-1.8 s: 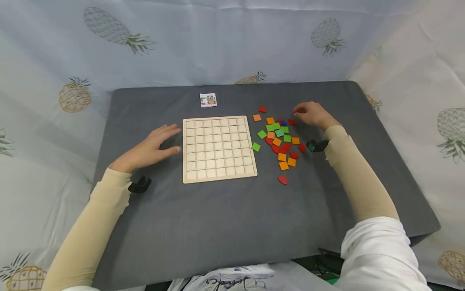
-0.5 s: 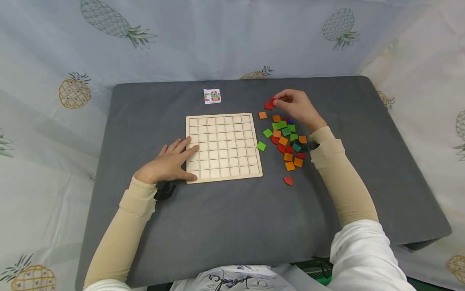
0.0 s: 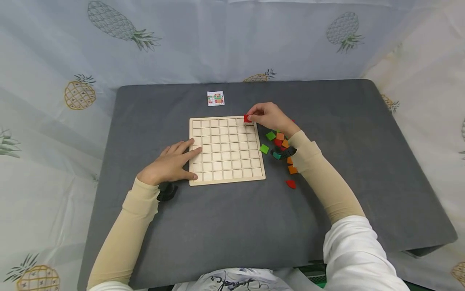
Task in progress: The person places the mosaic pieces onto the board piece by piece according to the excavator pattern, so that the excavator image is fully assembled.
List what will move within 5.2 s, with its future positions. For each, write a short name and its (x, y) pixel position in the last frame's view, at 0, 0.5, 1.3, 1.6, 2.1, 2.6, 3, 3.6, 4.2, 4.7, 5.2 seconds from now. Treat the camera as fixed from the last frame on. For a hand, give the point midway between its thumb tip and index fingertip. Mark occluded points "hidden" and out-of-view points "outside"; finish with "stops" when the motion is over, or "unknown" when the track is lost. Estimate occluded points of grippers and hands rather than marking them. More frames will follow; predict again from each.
red quarter-circle tile: (247, 118) (241, 128) stops
orange square tile: (266, 118) (266, 118) (266, 118) (266, 118) (266, 118) (265, 118) (259, 110) (234, 125) (232, 130) stops
right hand: (249, 116) (242, 125) (244, 121) (268, 106) (275, 112) (266, 116) (260, 109) (234, 121) (232, 127) (235, 120) (268, 99)

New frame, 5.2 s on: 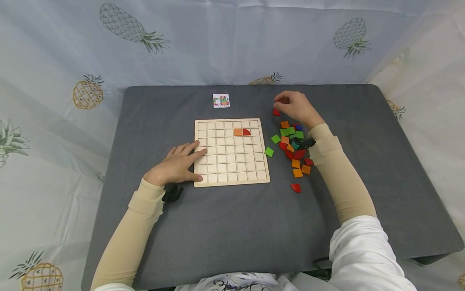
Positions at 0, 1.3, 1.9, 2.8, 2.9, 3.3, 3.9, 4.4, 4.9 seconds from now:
red quarter-circle tile: (276, 112) (254, 113) (228, 127) (229, 132) stops
right hand: (275, 102) (252, 113) (225, 130) (226, 135) (226, 135) (236, 122) (277, 112) (289, 117) (295, 124)

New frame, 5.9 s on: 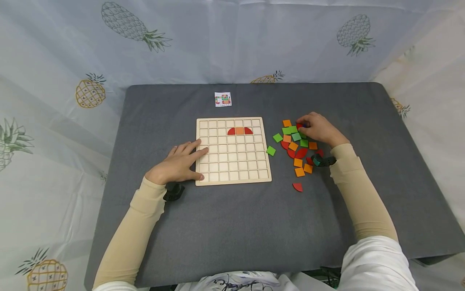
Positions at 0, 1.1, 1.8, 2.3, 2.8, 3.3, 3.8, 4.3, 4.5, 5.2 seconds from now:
green square tile: (293, 129) (293, 124) (267, 123) (253, 136) (249, 138) stops
green square tile: (278, 137) (278, 137) (278, 137) (278, 137) (278, 137) (278, 137) (278, 137) (277, 137) (277, 137) (264, 127)
right hand: (301, 126) (298, 123) (271, 122) (256, 132) (250, 135) (251, 136) (273, 126) (275, 136) (276, 138) (263, 127)

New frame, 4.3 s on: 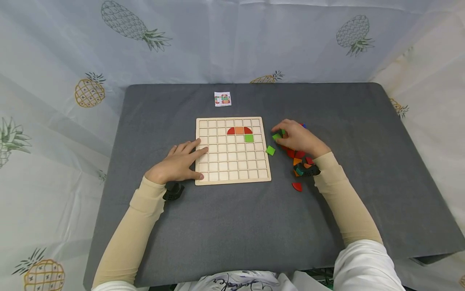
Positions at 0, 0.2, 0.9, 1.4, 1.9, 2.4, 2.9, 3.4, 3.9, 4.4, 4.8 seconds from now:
green square tile: (276, 137) (277, 137) (263, 126) (253, 138) (250, 145) stops
green square tile: (285, 130) (285, 130) (285, 130) (285, 130) (285, 130) (285, 130) (285, 130) (285, 130) (285, 130) (270, 128) (249, 137)
right hand: (275, 136) (275, 137) (263, 127) (251, 138) (248, 147) (248, 148) (265, 135) (289, 126) (285, 126) (269, 128) (248, 139)

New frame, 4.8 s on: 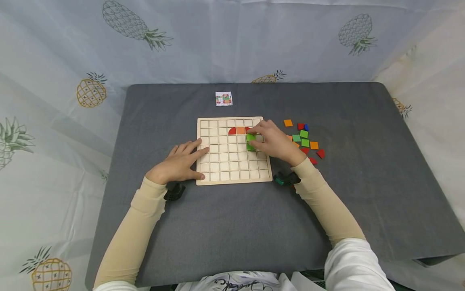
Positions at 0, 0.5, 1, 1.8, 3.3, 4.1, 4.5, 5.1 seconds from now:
green square tile: (251, 137) (241, 145) stops
green square tile: (304, 133) (304, 133) (304, 133) (304, 133) (304, 133) (285, 121) (251, 124) (233, 140)
right hand: (249, 139) (240, 146) (240, 147) (266, 134) (307, 133) (288, 119) (253, 122) (233, 139)

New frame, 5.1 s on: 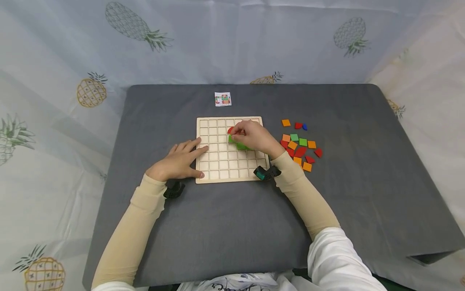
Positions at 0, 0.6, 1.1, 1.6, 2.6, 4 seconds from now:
green square tile: (272, 149) (272, 149) (272, 149) (272, 149) (269, 146) (232, 138)
right hand: (232, 138) (230, 143) (232, 140) (263, 126) (271, 149) (230, 140)

